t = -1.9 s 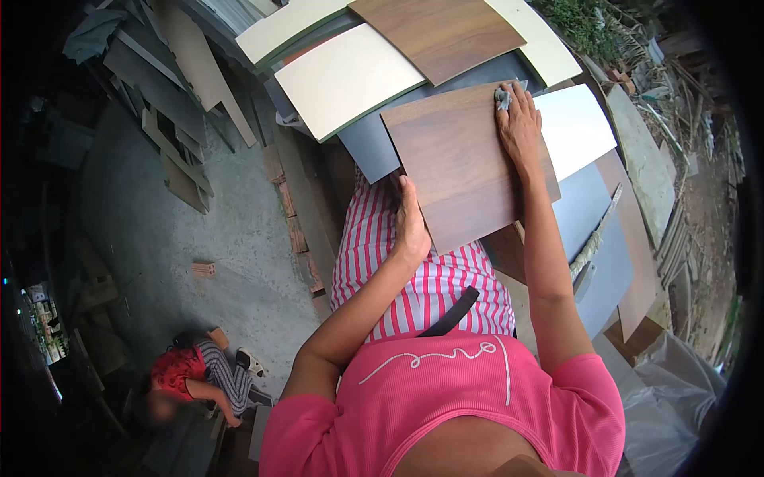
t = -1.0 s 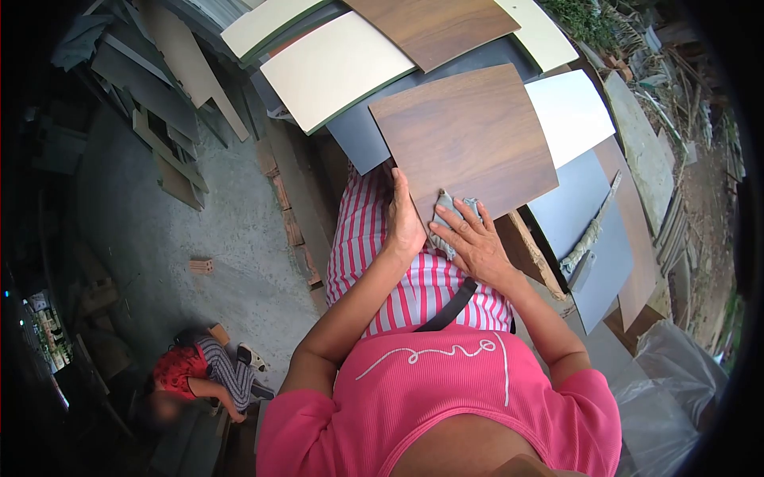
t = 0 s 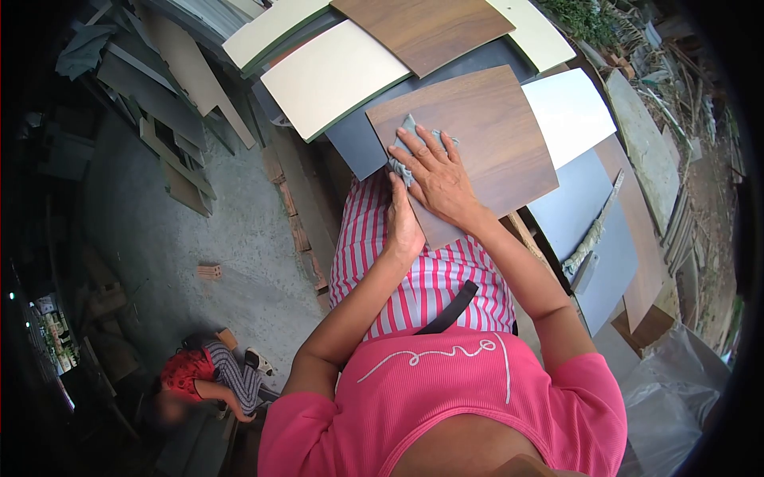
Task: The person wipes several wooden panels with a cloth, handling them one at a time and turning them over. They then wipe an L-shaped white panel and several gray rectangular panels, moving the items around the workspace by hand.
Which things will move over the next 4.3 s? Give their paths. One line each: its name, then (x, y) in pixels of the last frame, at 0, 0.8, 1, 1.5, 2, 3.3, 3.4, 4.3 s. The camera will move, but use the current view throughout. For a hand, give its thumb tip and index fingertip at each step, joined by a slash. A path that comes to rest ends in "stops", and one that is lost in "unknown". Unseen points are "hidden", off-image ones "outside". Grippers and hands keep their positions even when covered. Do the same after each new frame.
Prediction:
small gray-blue cloth: (412, 150) (492, 76) (504, 80) (529, 145) (418, 154) (462, 203) (443, 215) (445, 96)
right hand: (412, 178)/(396, 145) (493, 85)/(491, 61) (500, 87)/(504, 66) (521, 158)/(533, 133) (414, 179)/(407, 147) (460, 230)/(447, 197) (446, 244)/(428, 214) (445, 116)/(435, 85)

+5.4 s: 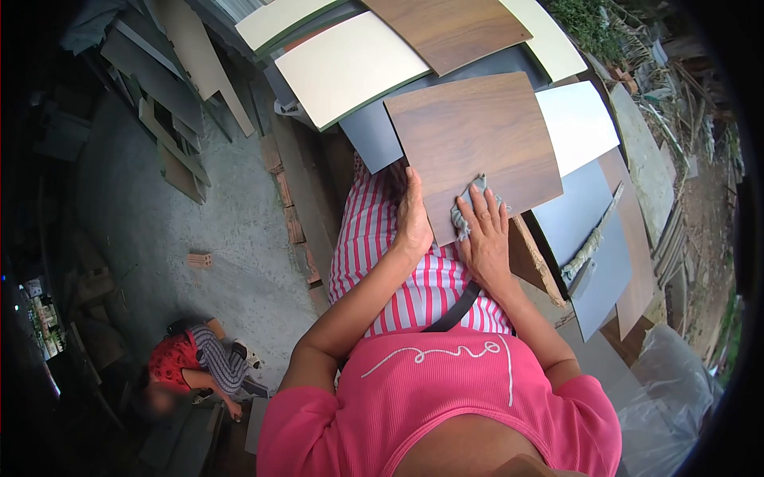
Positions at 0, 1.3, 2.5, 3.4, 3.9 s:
small gray-blue cloth: (470, 206) (441, 219) (438, 190) (432, 161) (522, 124)
left hand: (406, 169)/(430, 165) (386, 172)/(429, 165) (403, 170)/(432, 158) stops
right hand: (465, 237)/(460, 199) (442, 253)/(425, 223) (437, 217)/(430, 178) (435, 190)/(418, 156) (523, 137)/(525, 109)

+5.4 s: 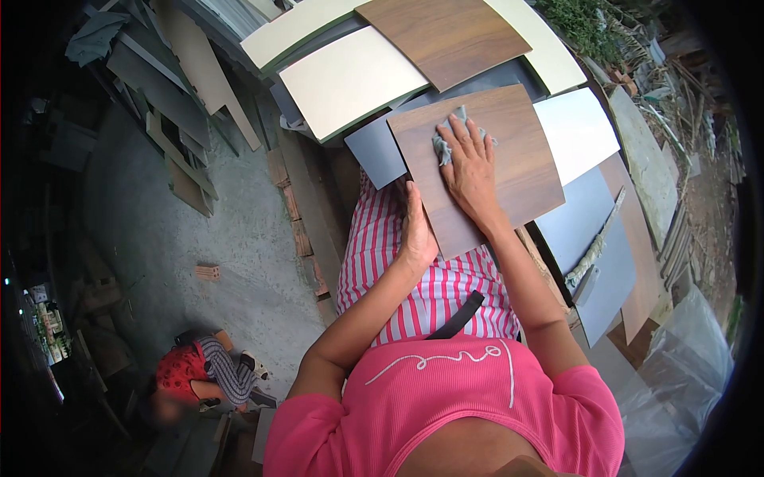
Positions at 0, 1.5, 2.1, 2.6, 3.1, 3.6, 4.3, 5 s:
brown wood-grain panel: (475, 168) (478, 182) (505, 178) (531, 192) (510, 184) (531, 191) (524, 204) (491, 184)
small gray-blue cloth: (451, 138) (563, 189) (604, 166) hidden hidden hidden hidden hidden
left hand: (408, 182)/(435, 173) (429, 201)/(439, 191) (414, 200)/(431, 184) (422, 209)/(451, 191) (400, 213)/(428, 186) (403, 208)/(397, 171) (403, 204)/(429, 183) (384, 195)/(402, 187)
right hand: (447, 162)/(443, 128) (564, 197)/(564, 181) (593, 205)/(583, 182) (589, 208)/(576, 183) (561, 208)/(544, 185) (533, 220)/(515, 198) (530, 240)/(513, 217) (565, 230)/(562, 209)

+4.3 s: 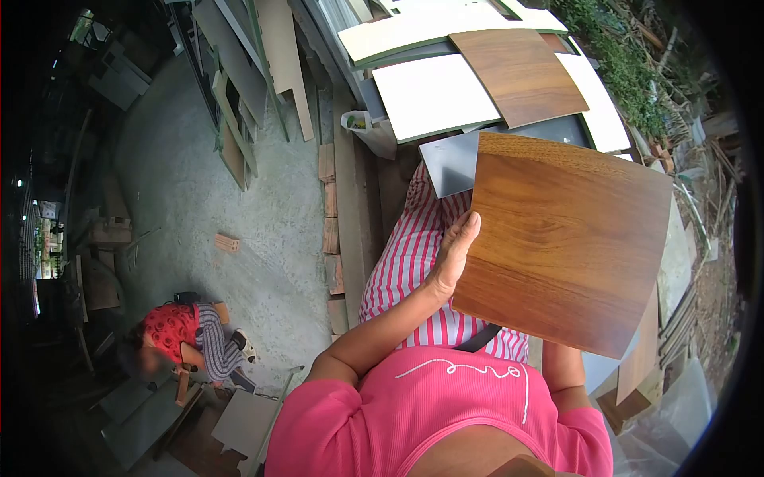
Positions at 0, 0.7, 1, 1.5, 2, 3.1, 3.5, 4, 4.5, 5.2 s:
brown wood-grain panel: (563, 241) (540, 218) (536, 209) (521, 102) (518, 81) (526, 79) (523, 79) (524, 76) (529, 82) (526, 88)
small gray-blue cloth: hidden hidden (589, 312) (570, 273) (562, 275) (578, 152) (590, 104) (594, 95) (599, 103) (595, 115)
left hand: (471, 213)/(492, 203) (457, 201)/(473, 199) (453, 194)/(469, 192) (463, 85)/(472, 86) (462, 66)/(472, 70) (467, 55)/(451, 58) (483, 54)/(462, 55) (485, 46)/(461, 47) (474, 43)/(457, 52) unknown
right hand: (558, 277)/(547, 254) (589, 275)/(589, 257) (618, 267)/(601, 257) (590, 251)/(570, 244) (581, 254)/(558, 247) (596, 143)/(584, 138) (587, 106)/(593, 102) (584, 89)/(594, 99) (588, 93)/(597, 112) (582, 104)/(594, 120)

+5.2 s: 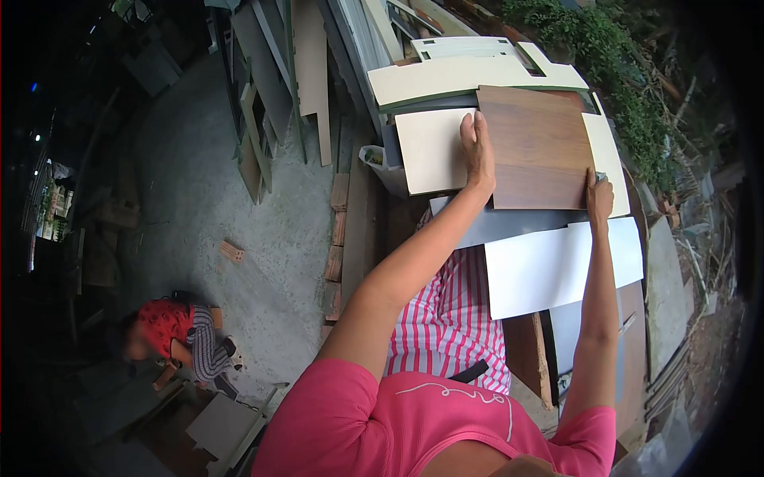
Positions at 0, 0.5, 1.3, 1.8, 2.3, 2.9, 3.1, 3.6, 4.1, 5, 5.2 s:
brown wood-grain panel: (537, 148) (535, 147) (532, 171) (540, 177) (541, 177) (537, 183) (533, 190) (541, 195) (533, 196) (547, 210) (550, 211)
small gray-blue cloth: (600, 178) (593, 170) (591, 179) (515, 176) (506, 172) (561, 126) (574, 151) (502, 213) (585, 222) (600, 243) (599, 241)
right hand: (589, 167)/(599, 182) (586, 165)/(595, 164) (586, 175)/(596, 167) (500, 180)/(505, 153) (500, 186)/(505, 150) (560, 127)/(569, 117) (574, 153)/(587, 148) (503, 217)/(513, 193) (587, 224)/(594, 221) (602, 245)/(606, 243) (600, 243)/(607, 240)

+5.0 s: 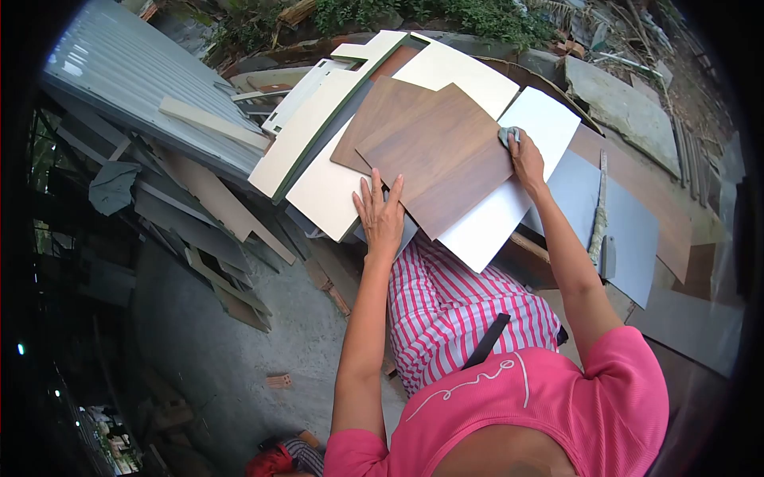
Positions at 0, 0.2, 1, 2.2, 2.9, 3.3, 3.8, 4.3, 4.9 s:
brown wood-grain panel: (439, 159) (442, 156) (486, 184) (445, 191) (442, 194) (442, 192) (438, 196) stops
small gray-blue cloth: (510, 136) (507, 136) (564, 137) (395, 184) (418, 188) (369, 191) (472, 131) (421, 216) (434, 239)
left hand: (397, 204)/(403, 177) (401, 205)/(406, 179) (459, 223)/(449, 196) (389, 217)/(399, 207) (389, 220)/(398, 210) (385, 219)/(392, 209) (392, 220)/(402, 213) stops
right hand: (511, 136)/(515, 130) (509, 136)/(514, 127) (570, 129)/(557, 130) (403, 204)/(393, 180) (421, 206)/(419, 177) (380, 207)/(364, 185) (473, 150)/(477, 129) (442, 238)/(425, 212) (451, 261)/(435, 234)

